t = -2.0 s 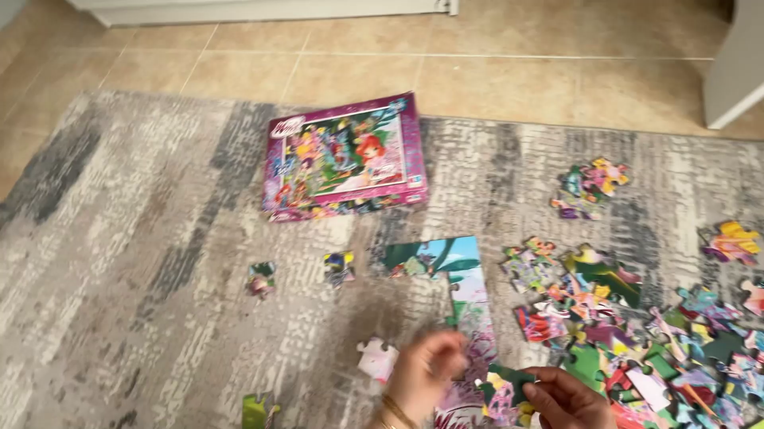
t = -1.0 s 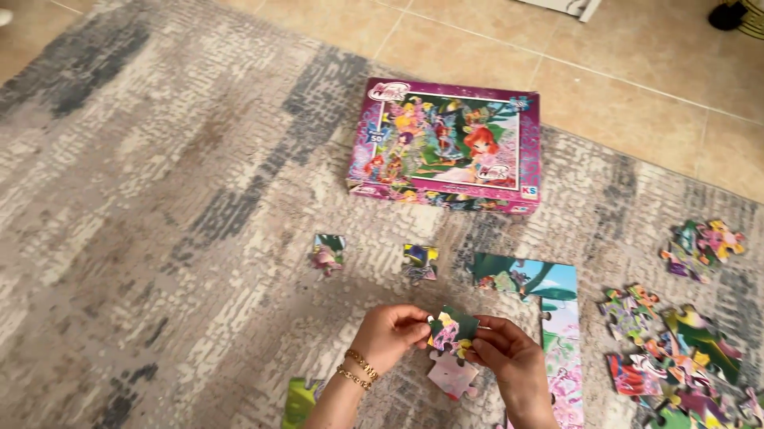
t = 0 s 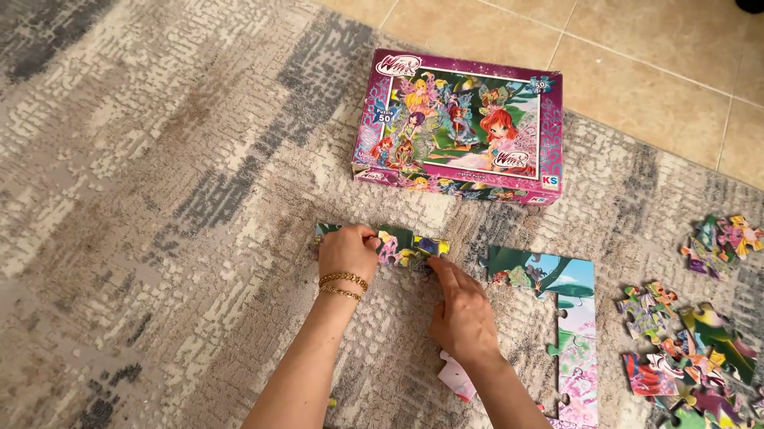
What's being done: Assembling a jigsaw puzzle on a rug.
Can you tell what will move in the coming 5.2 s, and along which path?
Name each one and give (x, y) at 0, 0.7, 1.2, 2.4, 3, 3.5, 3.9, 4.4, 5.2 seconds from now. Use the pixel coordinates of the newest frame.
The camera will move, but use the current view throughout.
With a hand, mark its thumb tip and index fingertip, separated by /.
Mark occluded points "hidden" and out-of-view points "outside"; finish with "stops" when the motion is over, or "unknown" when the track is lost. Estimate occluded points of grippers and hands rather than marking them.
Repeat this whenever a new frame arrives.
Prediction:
dark green puzzle piece with pink and yellow figure: (395, 245) (394, 247) (393, 248) (364, 252) (368, 289) (441, 298) (477, 266) (438, 262) (434, 262)
left hand: (377, 238)/(373, 236) (367, 243)/(371, 237) (368, 239)/(373, 241) (330, 274)/(326, 229) (333, 276)/(331, 228) (414, 310)/(419, 284) (441, 286)/(437, 243) (406, 286)/(400, 243) (404, 285)/(401, 244)
right hand: (454, 305)/(434, 258) (450, 307)/(433, 258) (450, 306)/(432, 258) (387, 258)/(389, 253) (394, 296)/(393, 289) (463, 315)/(460, 303) (502, 268)/(502, 261) (460, 265)/(466, 254) (454, 293)/(440, 262)

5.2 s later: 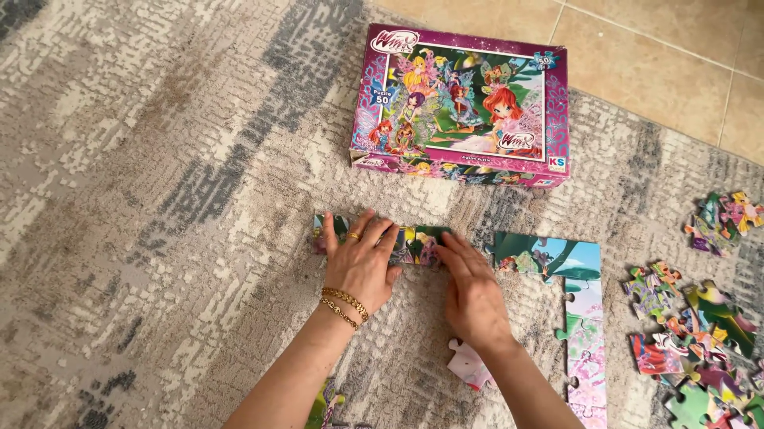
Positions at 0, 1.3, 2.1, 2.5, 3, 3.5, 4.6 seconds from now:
dark green puzzle piece with pink and yellow figure: (429, 245) (448, 262) outside outside outside hidden hidden
left hand: (397, 269)/(393, 226) (401, 261)/(396, 225) outside unknown
right hand: (450, 277)/(435, 245) (451, 270)/(454, 252) outside outside outside outside outside

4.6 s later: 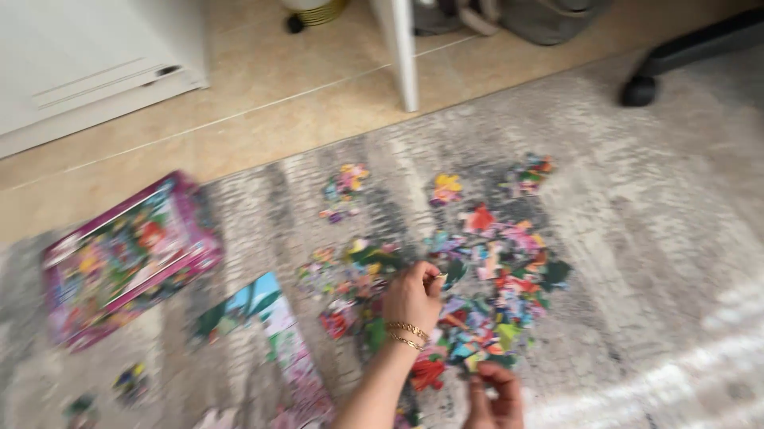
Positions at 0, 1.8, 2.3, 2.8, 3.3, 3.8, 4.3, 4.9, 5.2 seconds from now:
dark green and blue puzzle piece: (449, 274) (184, 351) (181, 377) (191, 380) (192, 379) (190, 383) outside outside outside
left hand: (440, 282)/(433, 276) (181, 369)/(181, 363) (180, 393)/(176, 391) (184, 397)/(183, 393) (182, 393)/(181, 391) (181, 397)/(180, 394) outside outside outside

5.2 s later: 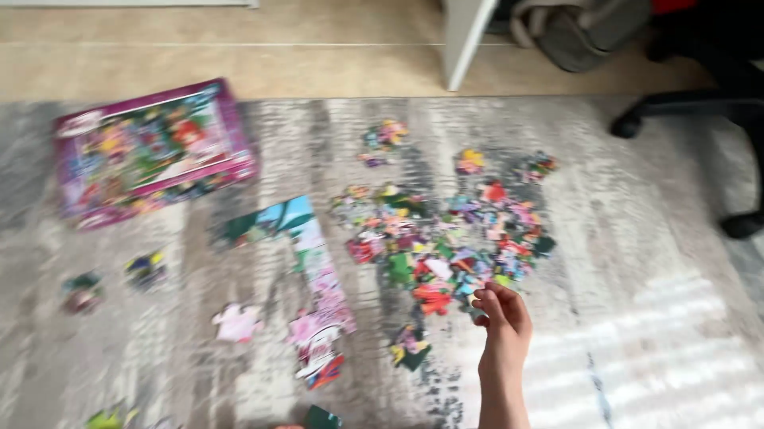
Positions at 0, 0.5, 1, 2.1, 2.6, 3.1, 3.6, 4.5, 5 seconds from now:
dark green and blue puzzle piece: (322, 418) (425, 340) (437, 344) stops
green and lilac puzzle piece: hidden hidden hidden (447, 251) (285, 401) (250, 412) (210, 418) (196, 427) (240, 408)
left hand: (333, 401)/(336, 392) (401, 336)/(399, 322) (530, 307)/(525, 264) (442, 266)/(435, 259) (279, 423)/(274, 418) outside/(234, 428) outside outside outside
right hand: (484, 295)/(483, 289) (560, 283)/(552, 276) (571, 295)/(566, 286) (541, 306)/(546, 303) (347, 404)/(328, 376) (275, 415)/(275, 406) (228, 416)/(232, 411) (215, 426)/(220, 422) (253, 409)/(260, 403)

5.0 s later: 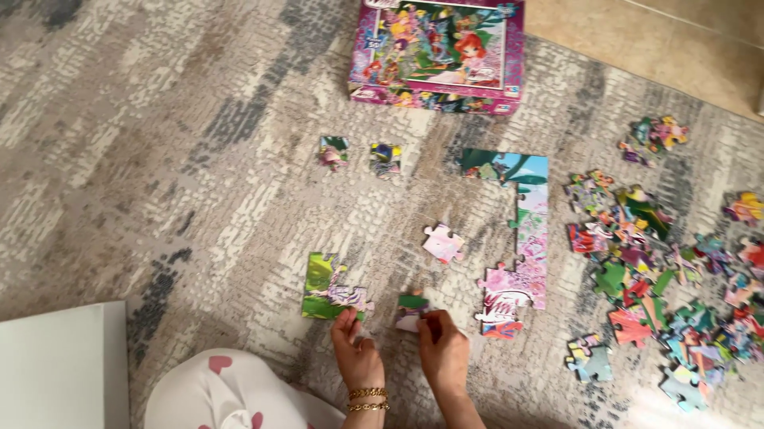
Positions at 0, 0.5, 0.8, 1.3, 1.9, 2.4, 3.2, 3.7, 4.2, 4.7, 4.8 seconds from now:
green and lilac puzzle piece: (412, 312) (417, 355) (415, 352) (424, 353) stops
pale pink puzzle piece: (443, 243) (453, 238) (442, 249) (463, 303) (438, 306) stops
left hand: (370, 340)/(350, 312) (454, 246)/(437, 213) (437, 250)/(429, 241) (441, 298)/(444, 291) (417, 299)/(419, 294) stops
right hand: (422, 320)/(427, 318) (429, 356)/(433, 350) (430, 355)/(435, 352) (483, 330)/(480, 320) (455, 354)/(461, 325) stops

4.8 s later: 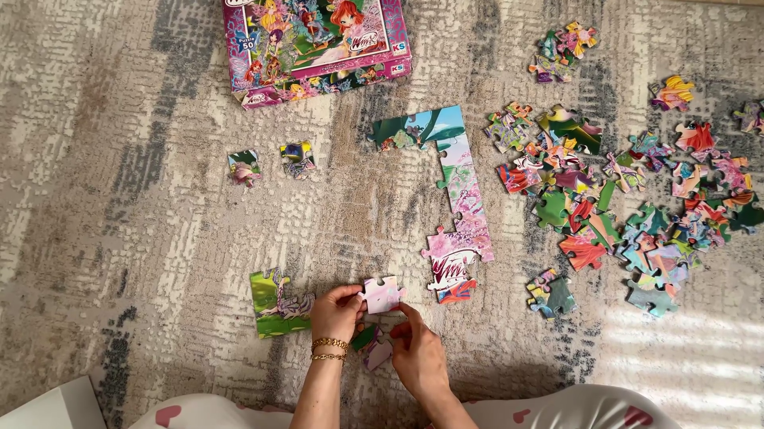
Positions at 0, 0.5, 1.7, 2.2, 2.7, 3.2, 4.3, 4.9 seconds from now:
peach puzzle piece with white and purple logo: (559, 157) (559, 157) (559, 157) (559, 157) hidden hidden (611, 138) (592, 181)
red-orange puzzle piece: (583, 251) (583, 251) (583, 251) (583, 251) (583, 251) (583, 251) (614, 223) (619, 235)
left hand: (359, 297)/(361, 290) (358, 297)/(361, 289) (359, 297)/(362, 290) (360, 296)/(363, 289) (357, 285)/(360, 279) (385, 275)/(385, 259) (609, 155)/(605, 134) (559, 191)/(557, 168)
right hand: (403, 339)/(403, 306) (405, 340)/(403, 306) (404, 338)/(403, 305) (405, 340)/(403, 304) (405, 328)/(405, 295) (533, 277)/(538, 252) (619, 211)/(613, 206) (618, 207)/(604, 202)

